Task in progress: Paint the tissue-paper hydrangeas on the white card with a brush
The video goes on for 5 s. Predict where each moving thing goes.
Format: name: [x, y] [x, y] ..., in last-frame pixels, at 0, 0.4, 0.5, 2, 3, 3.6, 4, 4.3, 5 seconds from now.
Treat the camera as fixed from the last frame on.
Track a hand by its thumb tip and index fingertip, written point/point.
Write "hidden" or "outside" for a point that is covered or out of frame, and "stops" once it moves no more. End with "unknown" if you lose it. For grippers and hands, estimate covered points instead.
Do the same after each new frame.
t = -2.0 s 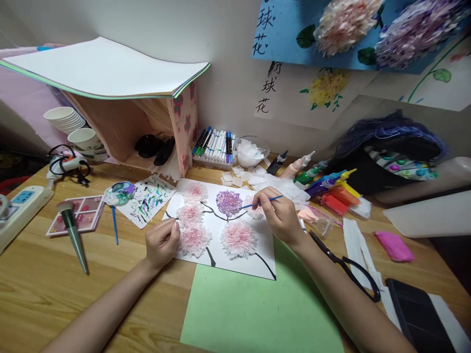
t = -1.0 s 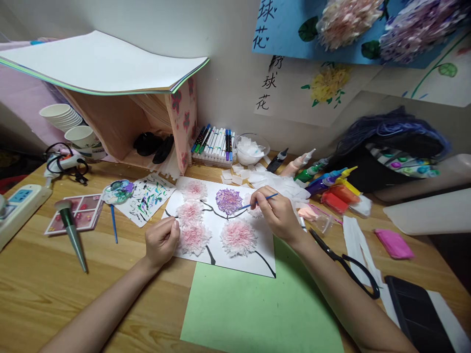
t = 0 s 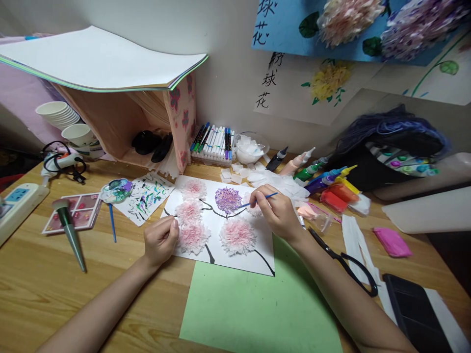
blue paintbrush: [258, 200] [253, 210] [253, 210] [248, 224] [263, 201] [259, 203] [263, 193] [255, 195] [265, 184]
right hand: [258, 194]/[253, 206] [248, 207]/[245, 215] [248, 207]/[245, 215] [241, 218]/[241, 225] [261, 197]/[258, 206] [257, 199]/[255, 208] [263, 191]/[255, 195] [254, 193]/[245, 198] [267, 181]/[256, 187]

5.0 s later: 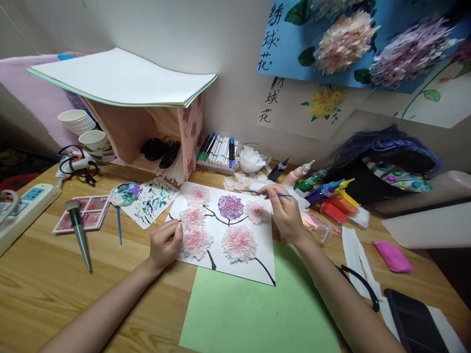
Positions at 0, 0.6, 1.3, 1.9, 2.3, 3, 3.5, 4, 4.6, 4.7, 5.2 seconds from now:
blue paintbrush: [268, 193] [300, 245] [286, 251] [146, 223] [148, 225] [143, 229] [141, 231] [145, 243] stops
small round paint palette: [124, 194] [124, 194] [124, 194] [124, 194] [126, 196] [128, 200] [123, 203] [120, 223] [111, 228] [121, 226] [121, 226]
left hand: [182, 225]/[174, 246] [171, 222]/[171, 225] [170, 226]/[170, 239] [111, 190]/[107, 183] unknown
right hand: [269, 191]/[258, 195] [307, 242]/[294, 245] [307, 271]/[299, 261] [144, 246]/[140, 240] [150, 248]/[147, 243] [150, 247]/[144, 244] [144, 248]/[141, 247] [172, 242]/[170, 234] [192, 243]/[190, 237] [191, 244]/[190, 238] [196, 249]/[194, 242]

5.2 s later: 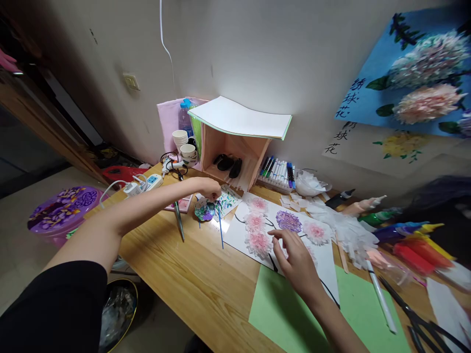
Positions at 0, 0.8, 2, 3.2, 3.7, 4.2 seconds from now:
blue paint squeeze bottle: [401, 229] [401, 229] [462, 214] [217, 194] [222, 196] [221, 197]
left hand: [217, 202]/[220, 200] [294, 222]/[290, 225] [397, 202]/[409, 236] [224, 199]/[218, 191] [223, 203]/[224, 193] [223, 204]/[221, 196]
right hand: [273, 240]/[269, 236] [444, 231]/[436, 228] outside/[462, 218] [217, 202]/[216, 193] [220, 202]/[219, 197] [219, 202]/[219, 200]

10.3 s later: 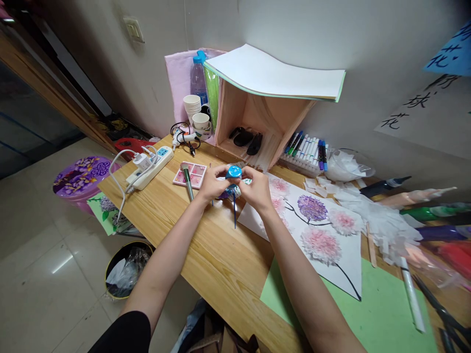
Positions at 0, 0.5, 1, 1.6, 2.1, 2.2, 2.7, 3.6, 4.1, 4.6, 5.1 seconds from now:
blue paint squeeze bottle: [234, 174] [234, 174] [240, 171] [290, 164] outside outside outside outside [436, 161] [406, 167] [394, 179]
left hand: [241, 180]/[238, 176] [241, 180]/[238, 176] [225, 161]/[232, 163] [295, 178]/[291, 160] outside outside outside outside [451, 166]/[440, 158] [416, 174]/[410, 167] [430, 173]/[421, 168]
right hand: [238, 179]/[235, 179] [238, 179]/[235, 179] [238, 174]/[240, 171] [300, 161]/[297, 159] [470, 216]/[436, 203] outside/[455, 203] outside outside outside outside outside

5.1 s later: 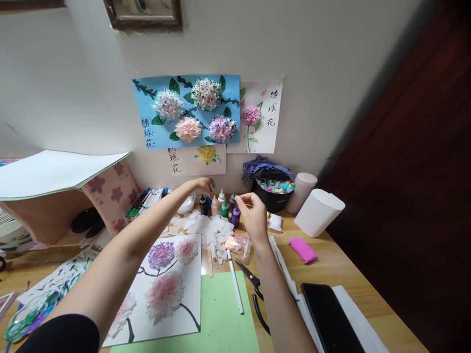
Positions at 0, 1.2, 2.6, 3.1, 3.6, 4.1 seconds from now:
white paint squeeze bottle: [222, 198] [208, 175] [29, 292] [35, 297] [41, 296] [43, 296]
left hand: [216, 192]/[217, 189] [192, 163]/[192, 164] [6, 309]/[34, 285] [18, 317]/[41, 289] [25, 311]/[37, 302] [30, 309]/[37, 305]
right hand: [237, 196]/[238, 200] [210, 196]/[201, 197] outside/[10, 307] [14, 318]/[19, 309] [27, 310]/[28, 309] [29, 308]/[31, 308]

